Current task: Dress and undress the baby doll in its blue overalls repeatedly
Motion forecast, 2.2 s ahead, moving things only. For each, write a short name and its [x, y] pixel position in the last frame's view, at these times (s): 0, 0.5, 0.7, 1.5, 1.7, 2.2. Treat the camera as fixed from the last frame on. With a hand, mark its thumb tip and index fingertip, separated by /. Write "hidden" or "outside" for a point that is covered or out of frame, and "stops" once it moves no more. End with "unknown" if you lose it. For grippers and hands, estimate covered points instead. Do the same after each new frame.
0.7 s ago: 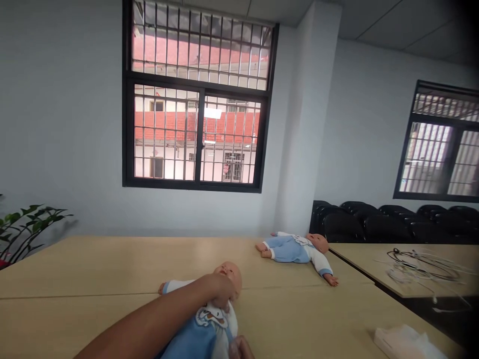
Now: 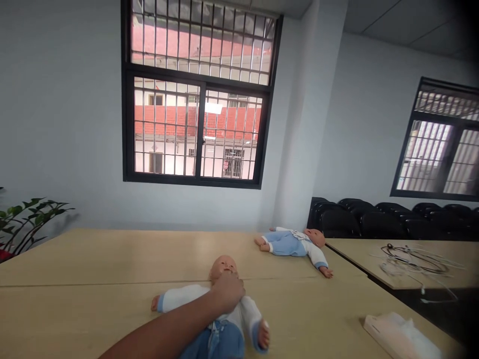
baby doll in white top: [219, 311] [217, 304] [213, 307] [209, 297] [206, 295] [206, 300]
blue doll overalls: [213, 339] [200, 329] [196, 337] [204, 311] [203, 306] [203, 310]
left hand: [240, 293]/[240, 299] [200, 280]/[202, 283] [183, 295]/[189, 292] [197, 294]/[211, 272] [200, 291]/[208, 283] [195, 293]/[195, 286]

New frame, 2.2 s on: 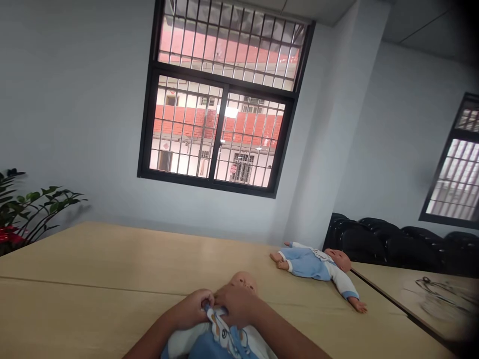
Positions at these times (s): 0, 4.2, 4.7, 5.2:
baby doll in white top: [225, 329] [247, 343] outside outside
blue doll overalls: [221, 342] hidden outside [271, 284]
right hand: [220, 320]/[215, 311] [242, 334]/[234, 315] [267, 335]/[263, 309] [276, 255]/[274, 245]

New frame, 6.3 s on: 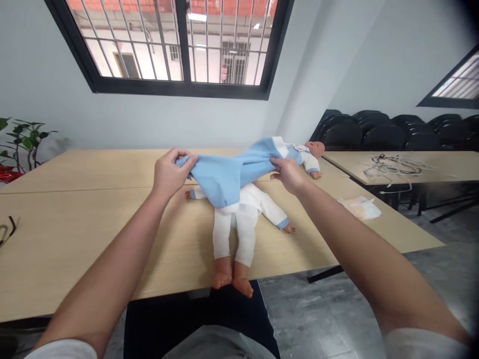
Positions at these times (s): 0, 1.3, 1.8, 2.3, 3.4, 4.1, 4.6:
blue doll overalls: [232, 175] [230, 230] [219, 221] [232, 231] [237, 241] stops
left hand: [193, 156]/[189, 157] [201, 205]/[201, 203] [221, 145]/[216, 122] unknown
right hand: [268, 159]/[272, 161] [239, 211]/[233, 210] [257, 197]/[253, 188] [253, 205]/[256, 209] [249, 193]/[255, 199] [236, 206]/[233, 195] [225, 192]/[226, 188]

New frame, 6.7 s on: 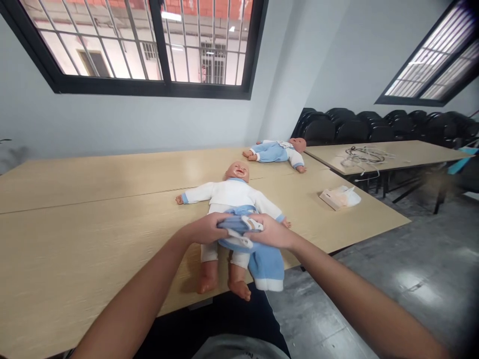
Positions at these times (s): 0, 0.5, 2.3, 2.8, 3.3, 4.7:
baby doll in white top: [232, 204] [232, 204] hidden [233, 189] [231, 191] [231, 195]
blue doll overalls: [251, 242] [254, 229] [251, 250] [239, 251] [229, 249] [232, 223]
left hand: [229, 234]/[239, 227] [238, 231]/[244, 220] [214, 252]/[215, 238] [201, 242]/[206, 238] [207, 236]/[199, 226] [219, 275]/[209, 272]
right hand: [241, 235]/[239, 229] [243, 220]/[239, 222] unknown

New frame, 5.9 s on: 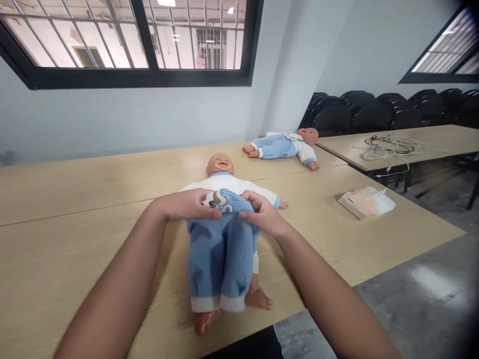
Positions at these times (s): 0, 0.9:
blue doll overalls: [222, 249] [222, 235]
right hand: [237, 212]/[240, 207] [238, 222]/[226, 200]

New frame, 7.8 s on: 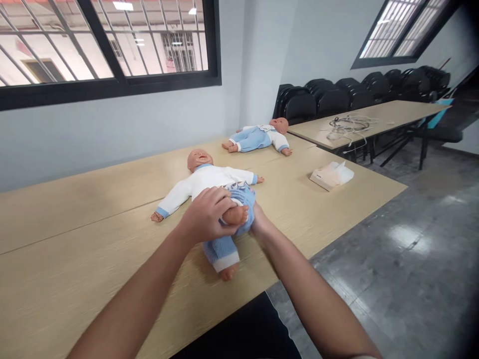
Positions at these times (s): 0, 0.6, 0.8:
blue doll overalls: [231, 227] [227, 216] [233, 202]
left hand: [238, 217]/[236, 208] [219, 194]/[207, 192] [245, 219]/[236, 211]

